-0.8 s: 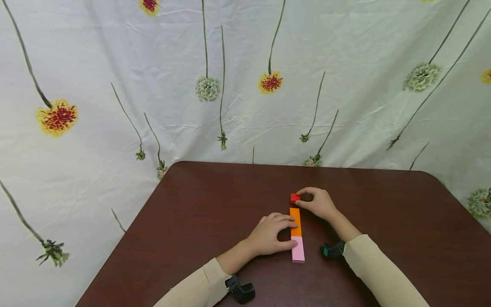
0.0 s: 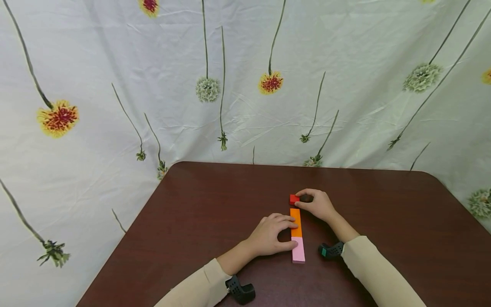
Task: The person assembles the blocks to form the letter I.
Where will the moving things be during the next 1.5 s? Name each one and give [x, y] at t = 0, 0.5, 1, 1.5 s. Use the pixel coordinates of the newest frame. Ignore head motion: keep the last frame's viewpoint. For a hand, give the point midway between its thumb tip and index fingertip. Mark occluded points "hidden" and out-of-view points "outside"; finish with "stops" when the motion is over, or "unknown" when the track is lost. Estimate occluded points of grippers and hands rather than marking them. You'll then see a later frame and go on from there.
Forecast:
right hand: [286, 199] [286, 199] [290, 195] [302, 190]

